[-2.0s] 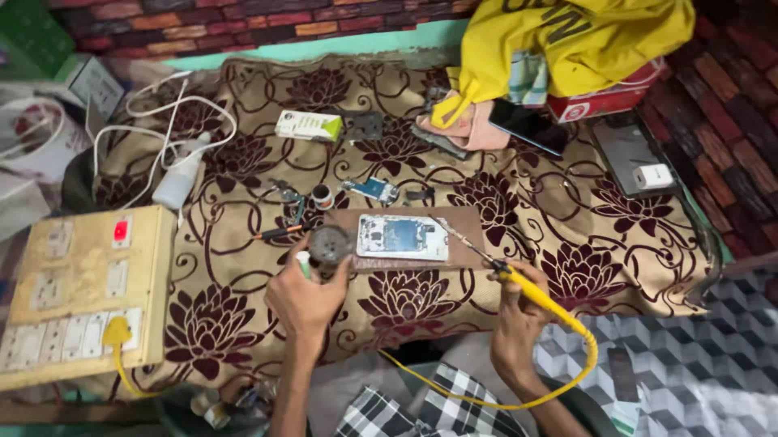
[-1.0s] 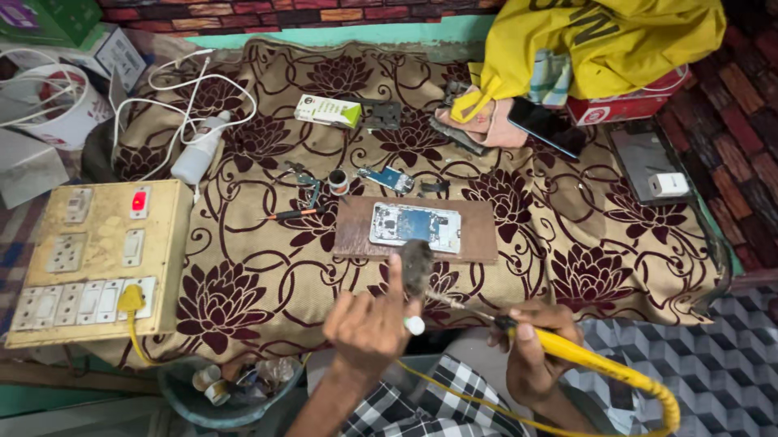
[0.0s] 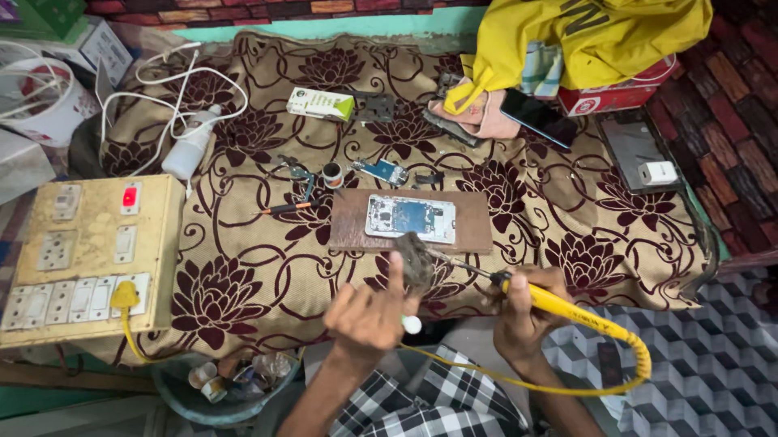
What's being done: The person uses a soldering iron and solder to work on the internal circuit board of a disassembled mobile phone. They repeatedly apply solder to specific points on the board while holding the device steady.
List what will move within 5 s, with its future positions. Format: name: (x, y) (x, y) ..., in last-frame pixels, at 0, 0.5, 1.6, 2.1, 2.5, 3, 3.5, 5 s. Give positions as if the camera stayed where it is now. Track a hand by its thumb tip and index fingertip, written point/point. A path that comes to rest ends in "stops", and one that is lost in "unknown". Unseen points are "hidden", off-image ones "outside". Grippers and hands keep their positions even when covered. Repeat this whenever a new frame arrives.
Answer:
yellow soldering iron: (525, 291) (524, 302) (553, 245) (571, 238) (546, 242) (523, 244) (523, 254) (514, 258)
round metal tin of tip-cleaning wool: (413, 261) (403, 256) (361, 226) (349, 236) stops
green and white screwdriver: (411, 324) (400, 319) (348, 241) (395, 268) (403, 262) (400, 217) (409, 220) (396, 226)
left hand: (421, 280)/(392, 253) (408, 279)/(383, 247) (382, 249)/(338, 224) (374, 271)/(386, 244) (402, 262)/(393, 247) (400, 205)/(405, 201) (408, 221)/(415, 215) (393, 222)/(394, 222)
right hand: (519, 283)/(520, 281) (514, 285)/(514, 285) (562, 245)/(547, 245) (601, 240)/(565, 254) (557, 243)/(541, 252) (534, 241)/(520, 237) (538, 242)/(524, 251) (521, 245)/(517, 252)

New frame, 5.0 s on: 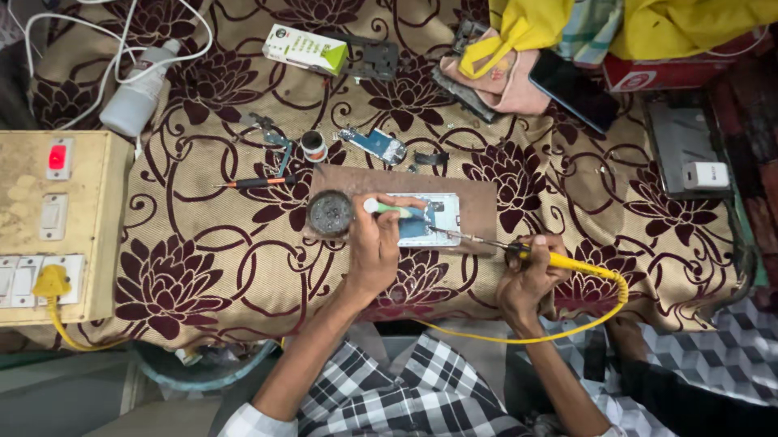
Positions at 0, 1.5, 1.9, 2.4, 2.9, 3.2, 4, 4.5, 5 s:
yellow soldering iron: (529, 254) (524, 236) stops
green and white screwdriver: (391, 210) (395, 217) (394, 219) (392, 217) (382, 205) (394, 201) stops
left hand: (389, 207)/(390, 203) (398, 212)/(394, 208) (396, 213)/(395, 210) (396, 215)/(393, 210) (376, 203)/(378, 202) (393, 204)/(392, 192) (387, 200)/(396, 190) stops
right hand: (541, 241)/(534, 246) (541, 221)/(528, 230) (538, 222)/(526, 233) stops

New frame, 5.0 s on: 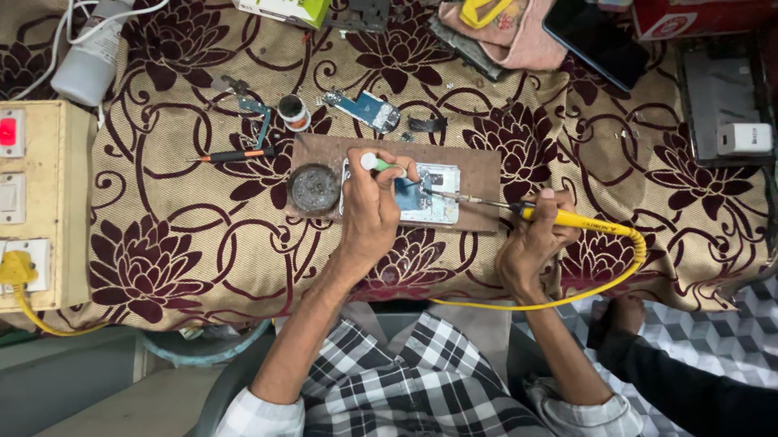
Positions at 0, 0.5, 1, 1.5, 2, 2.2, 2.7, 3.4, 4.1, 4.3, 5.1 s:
yellow soldering iron: (532, 214) (533, 210) (535, 212) (537, 209) (533, 206) (538, 205) (555, 221) (554, 204) (548, 209) (546, 208) (540, 207)
green and white screwdriver: (387, 168) (386, 165) (385, 168) (385, 161) (380, 162) (382, 159) (383, 155) (394, 150) (395, 151) (391, 149) (390, 146)
left hand: (384, 169)/(392, 162) (384, 174)/(388, 158) (384, 173)/(389, 161) (382, 170)/(386, 153) (381, 159)/(383, 156) (384, 155)/(385, 152) (382, 150)/(387, 145) (396, 142)/(400, 138) (391, 141)/(399, 137) (383, 138)/(394, 134) (391, 139)/(397, 136)
right hand: (548, 194)/(535, 210) (554, 190)/(544, 203) (553, 192)/(543, 210) (549, 193)/(538, 200) (543, 190)/(533, 202) (544, 200)/(534, 196) (573, 225)/(558, 217) (569, 187)/(557, 199) (563, 197)/(549, 200) (563, 194)/(548, 198) (551, 190)/(537, 201)

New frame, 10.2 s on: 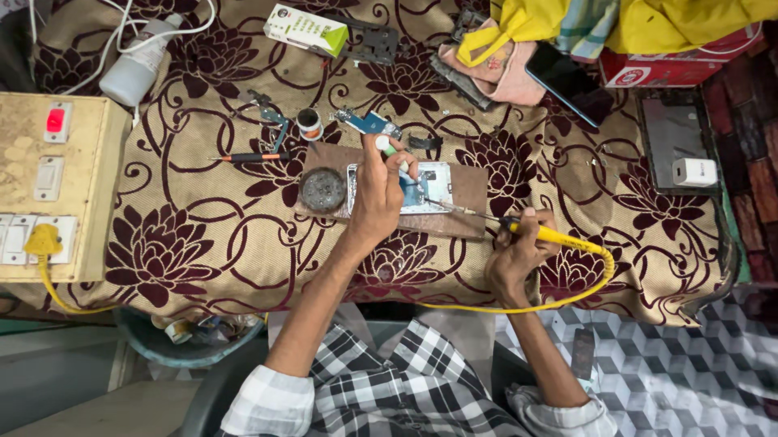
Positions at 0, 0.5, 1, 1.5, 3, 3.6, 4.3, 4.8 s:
yellow soldering iron: (520, 228) (518, 223) (516, 223) (533, 221) (535, 222) (533, 222) (521, 215) (541, 221)

